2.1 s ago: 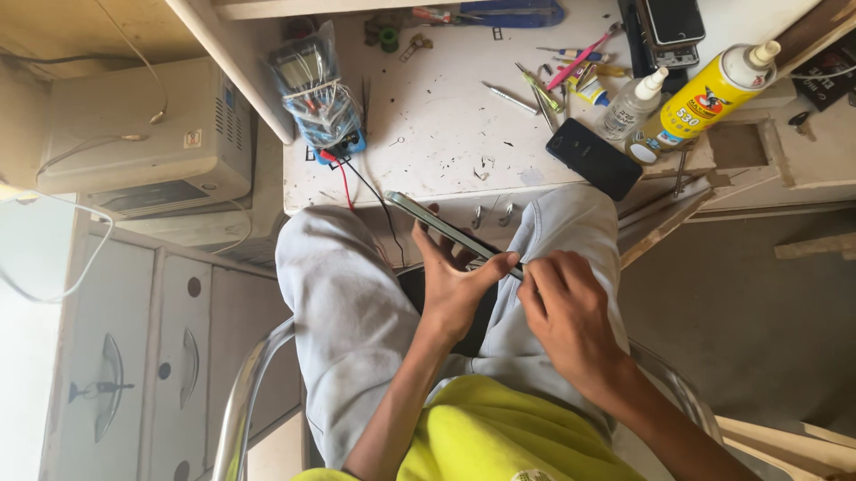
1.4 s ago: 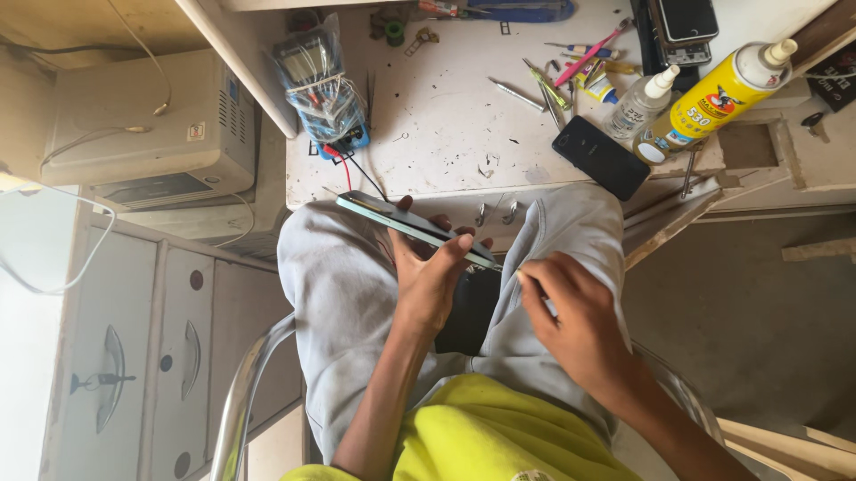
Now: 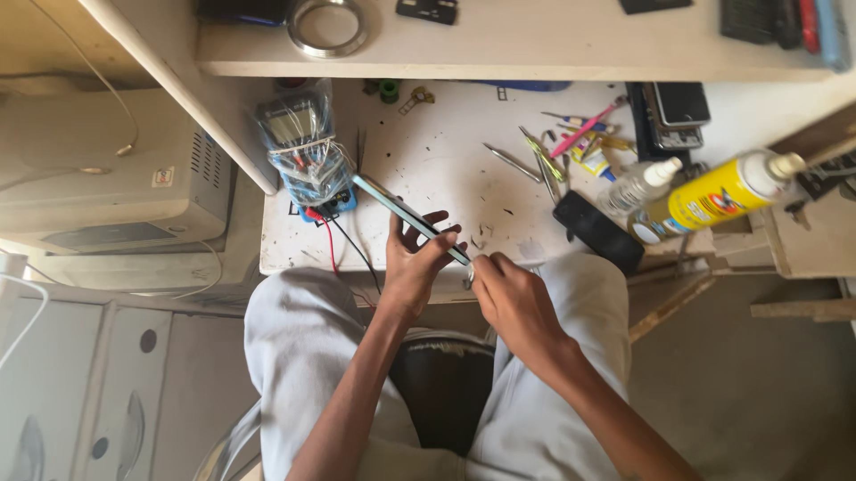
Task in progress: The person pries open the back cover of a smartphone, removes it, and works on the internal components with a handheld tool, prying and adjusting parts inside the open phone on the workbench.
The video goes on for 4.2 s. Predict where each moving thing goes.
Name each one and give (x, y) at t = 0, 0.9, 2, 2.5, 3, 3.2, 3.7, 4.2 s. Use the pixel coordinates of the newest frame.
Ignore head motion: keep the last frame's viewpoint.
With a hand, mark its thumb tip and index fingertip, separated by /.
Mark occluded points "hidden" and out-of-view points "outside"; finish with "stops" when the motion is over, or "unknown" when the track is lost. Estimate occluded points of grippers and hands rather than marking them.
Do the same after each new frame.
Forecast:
light blue smartphone body: (412, 219) (398, 212) (403, 227) (401, 220) (404, 221) (423, 238) (398, 232) (405, 240)
left hand: (451, 237)/(423, 208) (440, 227)/(407, 198) (437, 241)/(411, 210) (441, 246)/(397, 204) (445, 247)/(407, 205) (454, 264)/(415, 213) (430, 246)/(405, 211) (429, 253)/(414, 225)
right hand: (477, 279)/(480, 271) (484, 247)/(481, 238) (452, 261)/(449, 262) (453, 261)/(454, 255) (463, 251)/(463, 246) (482, 230)/(482, 232) (452, 256)/(456, 248) (467, 245)/(471, 242)

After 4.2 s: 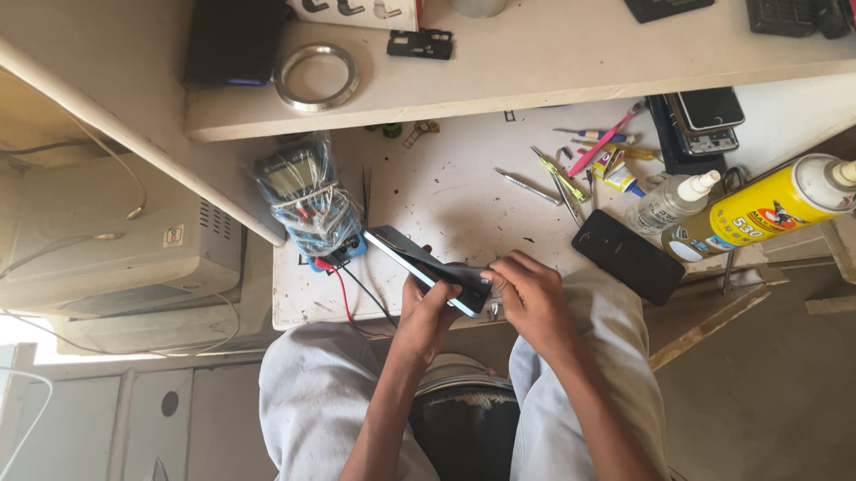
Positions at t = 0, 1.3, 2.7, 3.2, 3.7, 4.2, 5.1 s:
light blue smartphone body: (423, 273) (434, 287) (466, 319) (470, 292) (478, 301) (485, 308) (451, 294)
grey-blue phone back cover: (431, 265) (423, 266) (474, 270) (496, 261) (536, 181) (504, 216) (515, 196)
left hand: (449, 285)/(431, 255) (421, 269)/(446, 249) (470, 282)/(479, 268) (480, 287)/(482, 277) (486, 306)/(491, 296) (488, 325)/(504, 317) (457, 307)/(470, 293)
right hand: (489, 276)/(492, 274) (512, 251)/(495, 250) (499, 281)/(476, 241) (525, 264)/(502, 235) (541, 210)/(537, 201) (524, 216)/(514, 220) (538, 196)/(530, 197)

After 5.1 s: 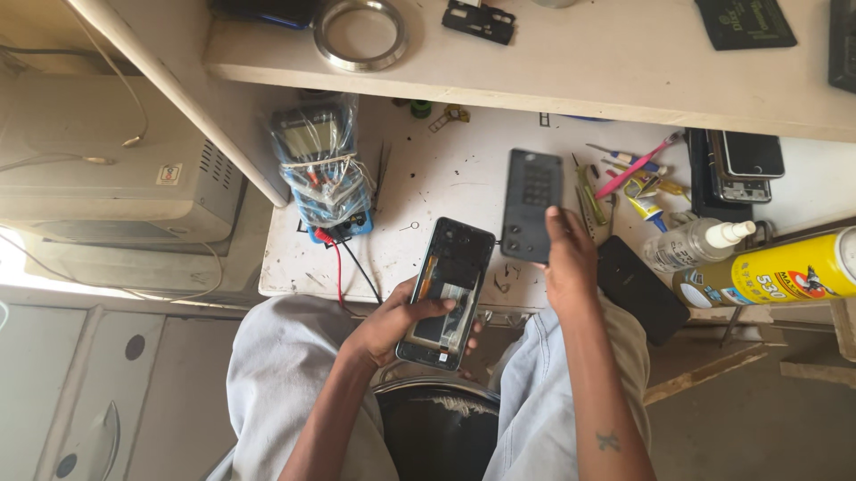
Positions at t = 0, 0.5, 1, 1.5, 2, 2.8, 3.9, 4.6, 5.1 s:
light blue smartphone body: (447, 293) (434, 279) (425, 279) (426, 287) (426, 286) (445, 326) (472, 341) (451, 289) (451, 257)
grey-blue phone back cover: (532, 206) (504, 190) (491, 159) (510, 154) (502, 140) stops
left hand: (450, 307)/(465, 296) (440, 289)/(450, 275) (430, 285)/(439, 272) (431, 291)/(441, 280) (432, 294)/(441, 284) (447, 320)/(463, 304) (449, 304)/(513, 321) (443, 253)/(435, 282) (434, 263)/(434, 230)
right hand: (552, 210)/(543, 209) (513, 215)/(521, 202) (495, 178)/(487, 184) (496, 175)/(494, 179) (489, 189)/(493, 183) (471, 300)/(473, 266) (514, 307)/(507, 299) (518, 307)/(519, 293) (588, 296)/(602, 275)

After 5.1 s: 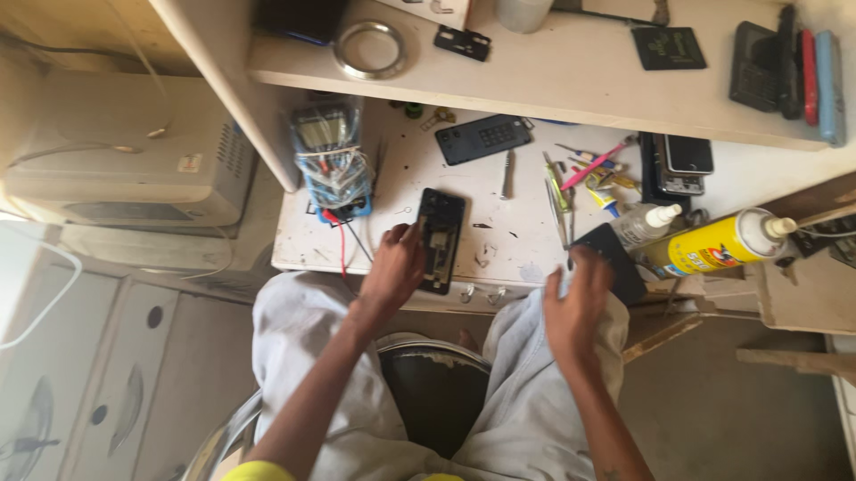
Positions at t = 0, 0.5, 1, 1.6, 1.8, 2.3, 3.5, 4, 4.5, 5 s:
black Oppo phone: (613, 262) (596, 263) (582, 254) (580, 239) stops
left hand: (423, 244)/(423, 216) (424, 236)/(419, 199) (422, 225)/(414, 193) (418, 224)/(412, 195) (416, 230)/(412, 199) (418, 234)/(415, 203) (424, 230)/(415, 200) stops
right hand: (555, 275)/(567, 256) (556, 264)/(576, 235) (564, 260)/(564, 232) (479, 249)/(480, 240) (463, 251)/(465, 243) (445, 238)/(448, 215) (455, 212)/(457, 207) (472, 218)/(461, 213) (459, 222)/(464, 210) (456, 226)/(456, 218)

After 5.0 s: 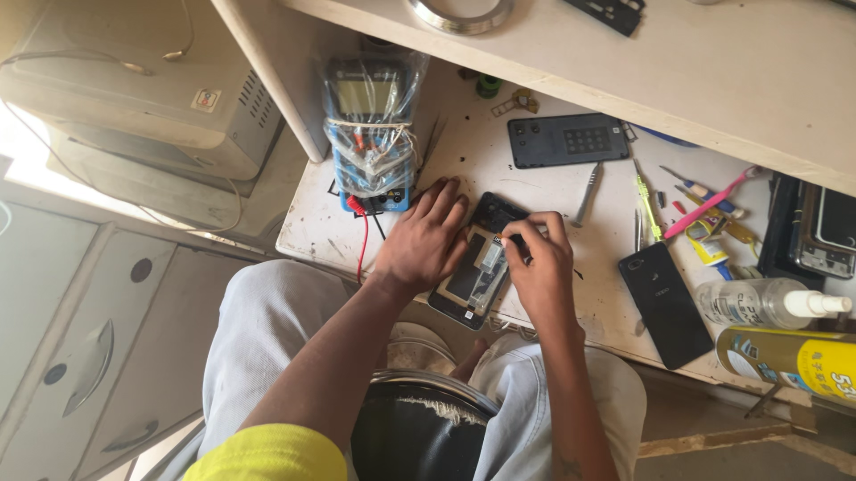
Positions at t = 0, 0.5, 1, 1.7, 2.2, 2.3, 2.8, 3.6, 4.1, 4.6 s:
right hand: (502, 241)/(506, 232) (510, 255)/(511, 234) (499, 263)/(499, 244) (503, 255)/(514, 228) (488, 260)/(517, 268) (496, 260)/(515, 266) (512, 253)/(525, 261) (514, 254)/(525, 258) (506, 269)/(523, 264) (465, 323)/(473, 286)

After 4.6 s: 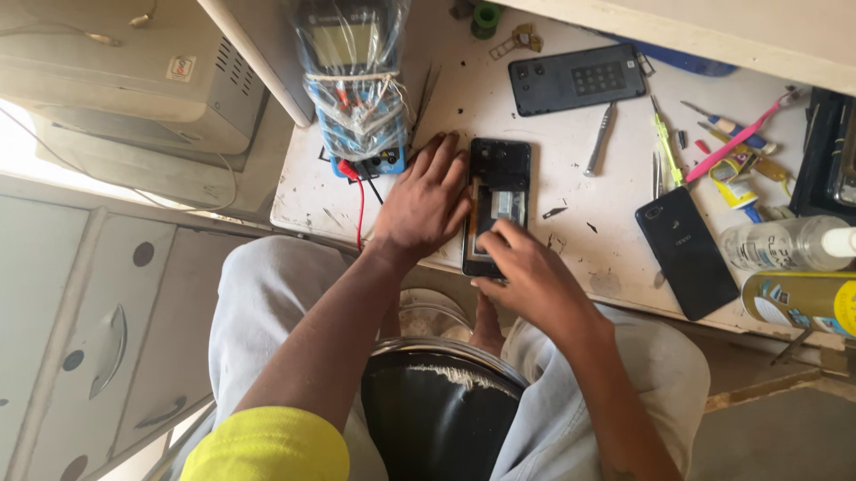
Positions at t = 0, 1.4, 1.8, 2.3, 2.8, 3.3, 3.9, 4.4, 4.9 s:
left hand: (469, 196)/(463, 154) (468, 203)/(457, 161) (471, 204)/(461, 151) (483, 235)/(503, 188) (483, 239)/(506, 194) (482, 238)/(503, 193) (472, 233)/(483, 186) (489, 185)/(450, 143) (483, 142)/(483, 147)
right hand: (476, 287)/(483, 248) (465, 290)/(481, 261) (507, 221)/(514, 184) (507, 229)/(506, 198) (506, 227)/(512, 208) (524, 207)/(533, 199) (515, 211)/(527, 212) (509, 200)/(521, 203) (629, 182)/(633, 179)

